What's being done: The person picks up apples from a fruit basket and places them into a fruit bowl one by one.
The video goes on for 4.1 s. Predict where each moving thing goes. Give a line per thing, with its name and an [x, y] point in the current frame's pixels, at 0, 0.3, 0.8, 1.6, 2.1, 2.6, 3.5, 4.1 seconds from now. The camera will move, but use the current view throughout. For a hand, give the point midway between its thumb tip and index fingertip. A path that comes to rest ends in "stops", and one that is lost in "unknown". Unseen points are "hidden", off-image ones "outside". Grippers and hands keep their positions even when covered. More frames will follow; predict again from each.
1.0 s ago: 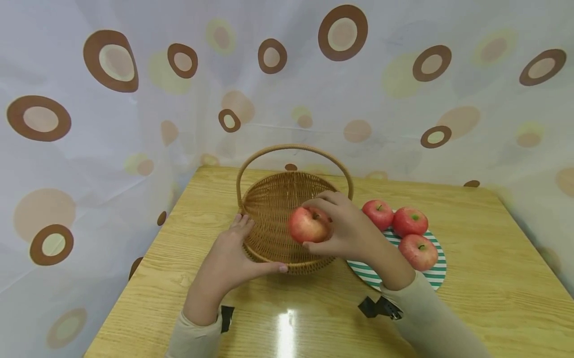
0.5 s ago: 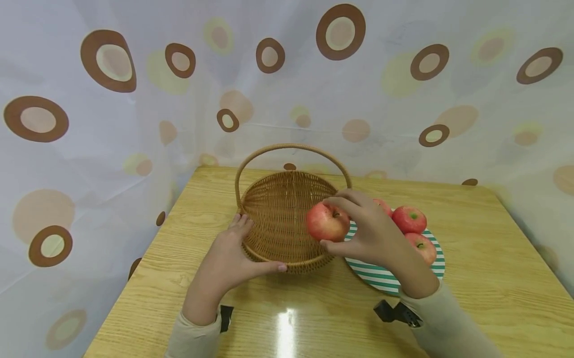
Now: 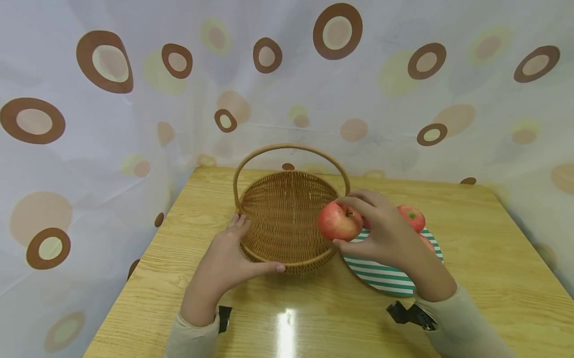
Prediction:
red apple: [341, 221] [351, 221] [371, 223] [378, 234] [377, 238] stops
right hand: [340, 223] [349, 222] [368, 224] [374, 233] [374, 235] [373, 237] [371, 239] [378, 233]

